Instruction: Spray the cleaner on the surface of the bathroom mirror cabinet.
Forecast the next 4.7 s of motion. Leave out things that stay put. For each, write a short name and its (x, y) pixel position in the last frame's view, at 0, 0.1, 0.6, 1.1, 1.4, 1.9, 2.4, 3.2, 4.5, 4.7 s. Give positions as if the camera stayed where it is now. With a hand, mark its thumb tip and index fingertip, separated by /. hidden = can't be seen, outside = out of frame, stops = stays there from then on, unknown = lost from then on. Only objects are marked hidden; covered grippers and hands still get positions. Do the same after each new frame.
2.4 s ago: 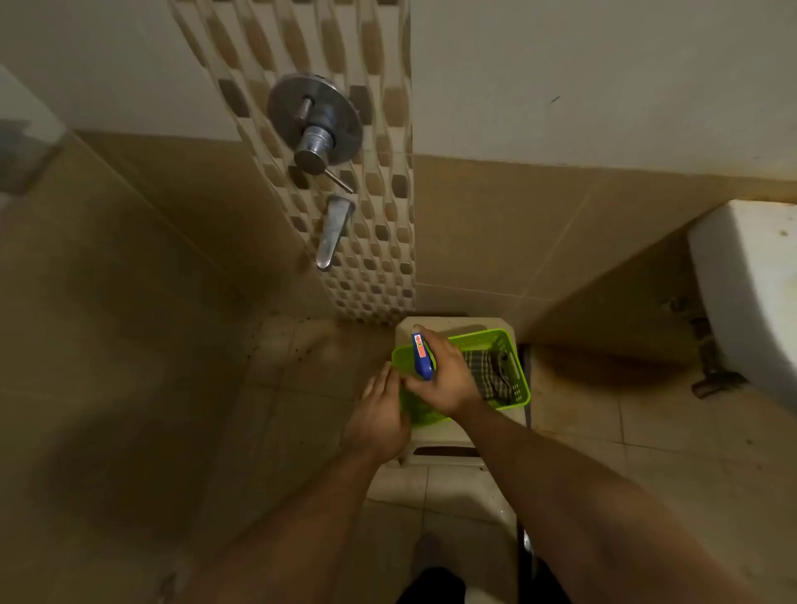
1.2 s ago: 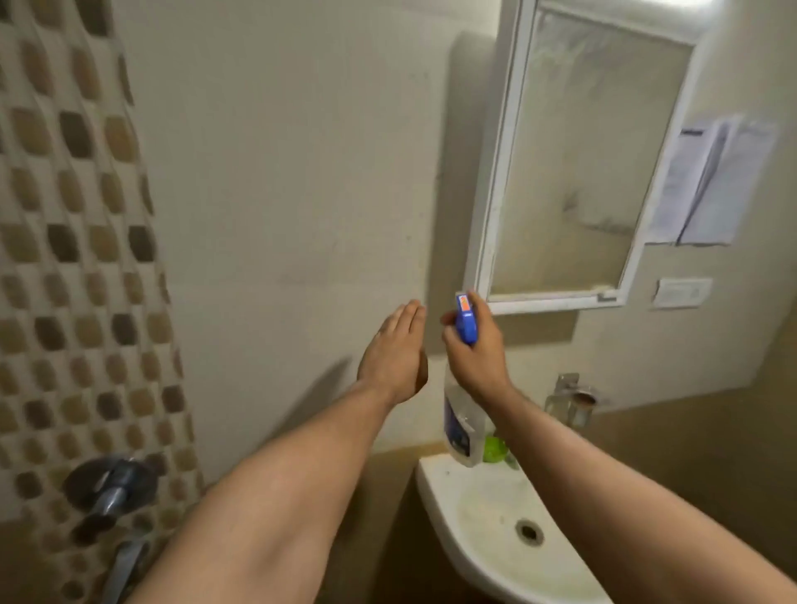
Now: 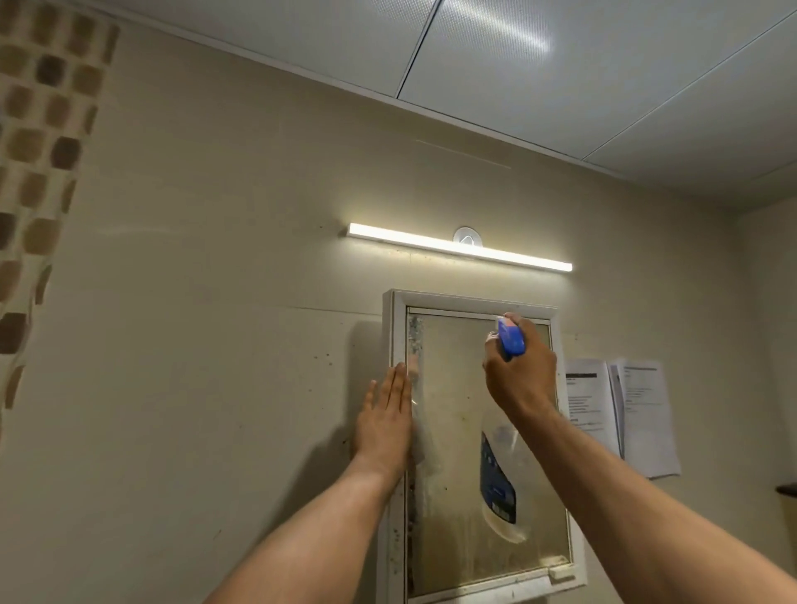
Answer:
clear spray bottle with blue trigger: (503, 442) (520, 447) (571, 459) (600, 492) (591, 518) (519, 558) outside outside outside outside
left hand: (391, 436)/(402, 368) (393, 429)/(405, 370) (389, 430)/(400, 375) (388, 466)/(395, 400) (388, 479)/(393, 405) (388, 480)/(395, 404) (391, 516)/(395, 438) (395, 559)/(402, 482) outside/(397, 529) outside/(399, 531)
right hand: (493, 339)/(501, 324) (511, 343)/(519, 332) (570, 353)/(580, 340) (597, 383)/(596, 379) (576, 406)/(574, 401) (491, 433)/(496, 409) (476, 514)/(476, 485) (565, 555)/(574, 534) outside outside

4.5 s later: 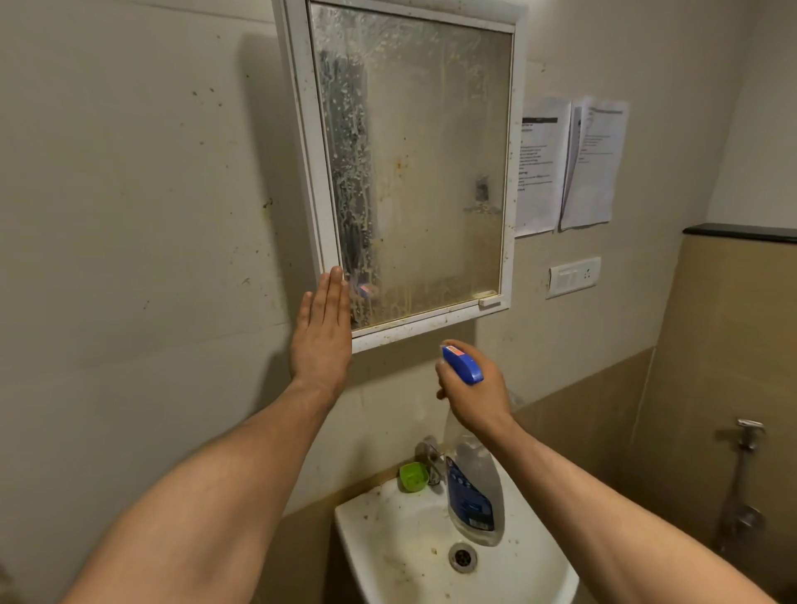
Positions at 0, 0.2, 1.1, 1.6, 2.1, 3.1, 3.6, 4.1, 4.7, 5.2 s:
clear spray bottle with blue trigger: (471, 455) (454, 469) (577, 421) (647, 413) (643, 440) (526, 304) (517, 250) (519, 251) (534, 324) (530, 400)
mirrored cabinet door: (420, 168) (420, 168) (465, 178) (590, 175) (556, 150) (353, 182) (320, 220) (280, 200) stops
left hand: (340, 347)/(334, 279) (342, 344)/(336, 280) (514, 334)/(507, 299) (569, 331)/(555, 331) (558, 393)/(550, 401) (422, 301)/(403, 226) (385, 175)/(353, 56) (370, 157)/(346, 15) (357, 328)/(319, 267) (372, 426)/(305, 380)
right hand: (440, 363)/(444, 343) (418, 377)/(419, 355) (556, 348)/(555, 329) (607, 349)/(593, 329) (605, 357)/(578, 335) (507, 200)/(487, 190) (510, 102)/(488, 89) (512, 114)/(497, 108) (502, 235)/(480, 223) (473, 333)/(463, 318)

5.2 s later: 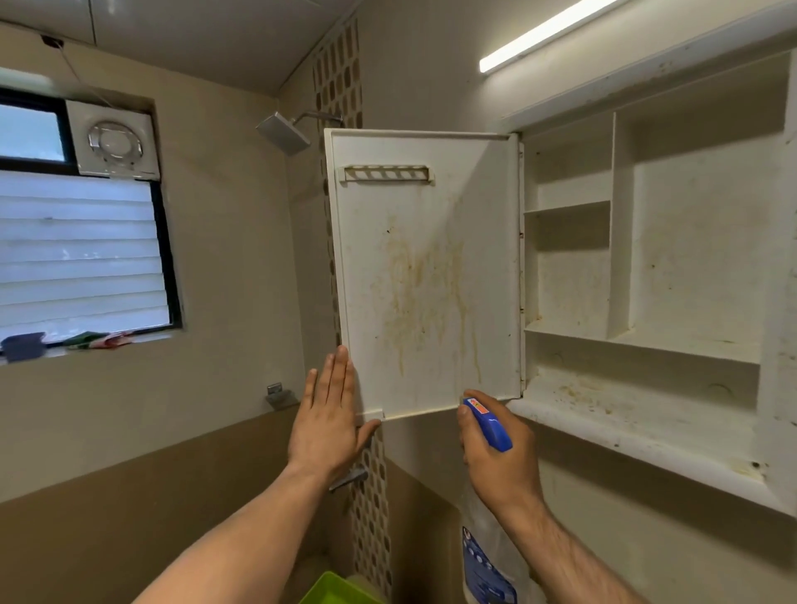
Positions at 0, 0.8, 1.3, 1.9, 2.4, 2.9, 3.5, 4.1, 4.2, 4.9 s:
clear spray bottle with blue trigger: (494, 526) (544, 494) (538, 436) (554, 514) (553, 496) (548, 398) (565, 258) (589, 246) (621, 251) (789, 285)
left hand: (379, 414)/(343, 357) (369, 417)/(343, 359) (361, 422)/(342, 360) (353, 412)/(349, 344) (449, 381)/(436, 325) (532, 335)/(546, 292) (533, 244)/(534, 187) (561, 248)/(547, 189) (574, 246)/(565, 187) (636, 335)/(647, 280)
right hand: (462, 410)/(463, 393) (530, 389)/(539, 371) (550, 349)/(552, 320) (521, 446)/(522, 406) (550, 397)/(556, 377) (540, 291)/(561, 273) (525, 124)/(537, 120) (570, 95)/(584, 89) (610, 88)/(623, 81) outside

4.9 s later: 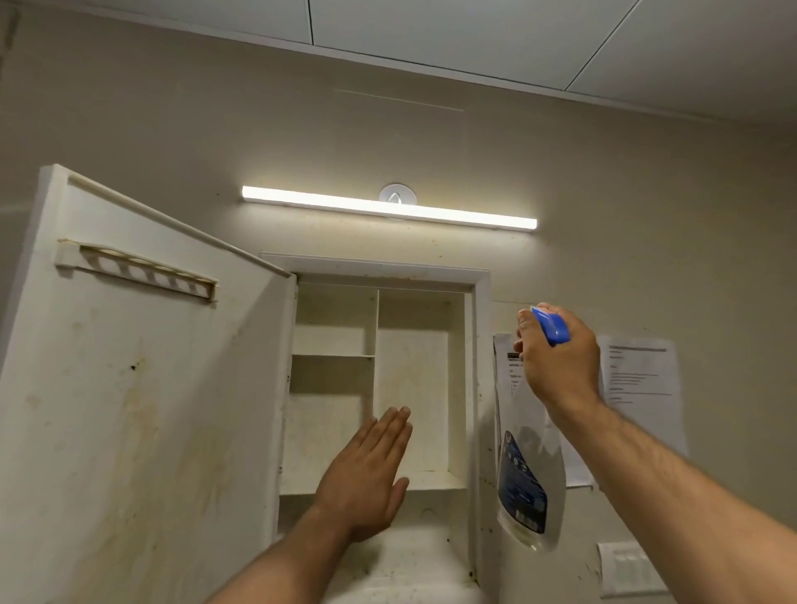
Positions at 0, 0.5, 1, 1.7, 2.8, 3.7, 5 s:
clear spray bottle with blue trigger: (532, 442) (545, 532) outside outside outside (421, 592) (502, 487)
left hand: (409, 484)/(405, 429) (423, 516)/(416, 458) (418, 554)/(411, 488) outside/(407, 585) outside/(324, 536) (349, 529)/(339, 469) (384, 435)/(383, 381)
right hand: (530, 311)/(531, 313) (530, 397)/(537, 381) (518, 487)/(528, 473) outside/(515, 597) (362, 536)/(368, 519) (384, 451)/(388, 435) (471, 363)/(476, 353)

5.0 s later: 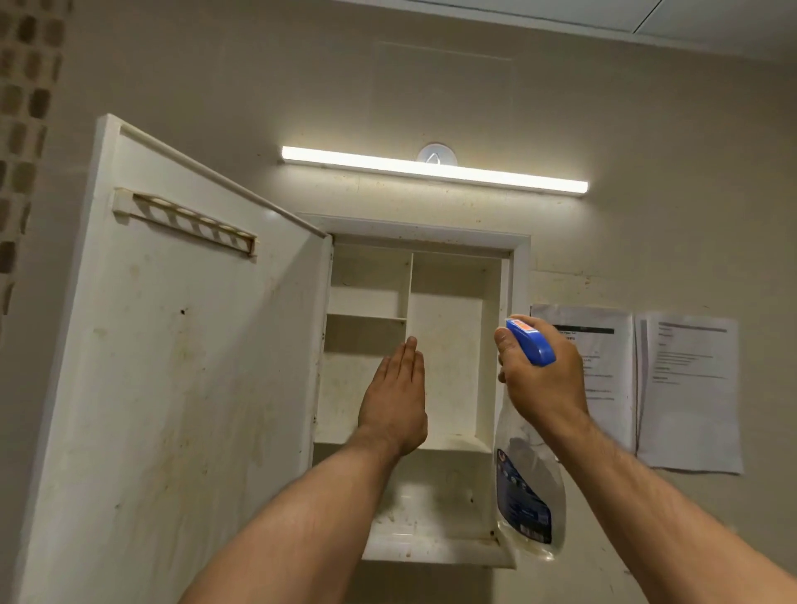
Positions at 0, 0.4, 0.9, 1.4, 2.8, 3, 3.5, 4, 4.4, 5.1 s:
clear spray bottle with blue trigger: (528, 452) (511, 524) (478, 516) (424, 428) outside outside outside outside outside outside
left hand: (412, 396)/(414, 344) (407, 426)/(404, 374) (394, 396)/(391, 345) (376, 376)/(366, 319) (375, 569)/(362, 508) (371, 571)/(359, 507) (377, 563)/(366, 503) (373, 579)/(359, 515) (362, 584)/(345, 520) outside/(312, 580)
right hand: (504, 328)/(510, 319) (475, 408)/(479, 401) (449, 379)/(470, 361) (410, 306)/(418, 299) (420, 523)/(428, 508) (393, 516)/(400, 503) (390, 533)/(402, 511) outside/(447, 581) outside/(418, 589) outside

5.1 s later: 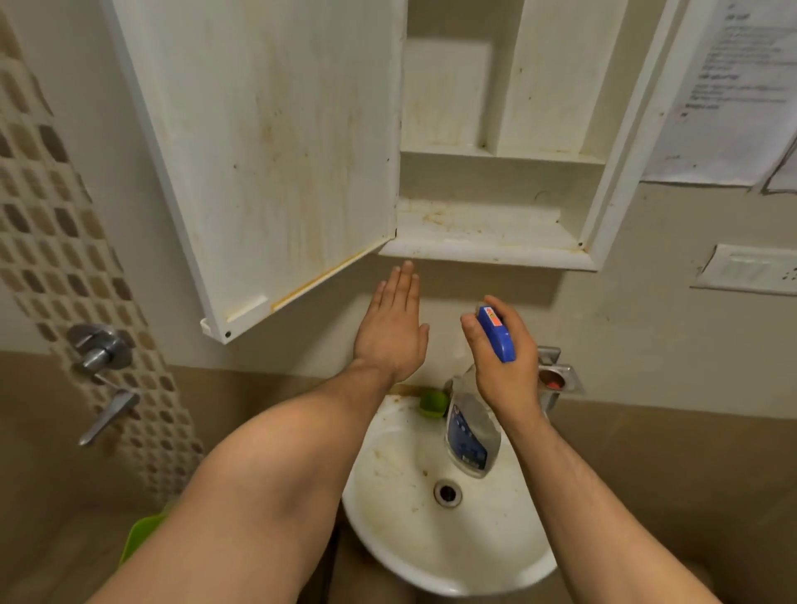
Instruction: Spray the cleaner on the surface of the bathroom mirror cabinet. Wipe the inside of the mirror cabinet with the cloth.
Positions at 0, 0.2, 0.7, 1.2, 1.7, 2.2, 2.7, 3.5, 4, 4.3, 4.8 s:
clear spray bottle with blue trigger: (474, 407) (461, 432) (313, 512) (169, 549) (123, 522) (119, 521) (120, 531) stops
checkered cloth: hidden hidden (211, 541) (211, 541) (211, 541) (211, 541) (202, 541) (189, 522) (220, 517) (301, 521) (449, 594)
left hand: (425, 319)/(410, 271) (412, 362)/(396, 316) (288, 509)/(260, 484) (172, 547)/(132, 538) (120, 540)/(108, 510) (126, 552)/(121, 528) outside (147, 593)/(147, 582) (224, 524)/(229, 491) (277, 479)/(281, 493) (447, 497)/(446, 521)
right hand: (469, 317)/(485, 296) (445, 348)/(461, 325) (271, 444)/(279, 412) (123, 496)/(164, 461) (100, 512)/(138, 461) (100, 517)/(145, 473) (221, 543)/(227, 541) (211, 508)/(210, 504) (236, 465)/(234, 482) (326, 477)/(318, 497) outside/(455, 595)

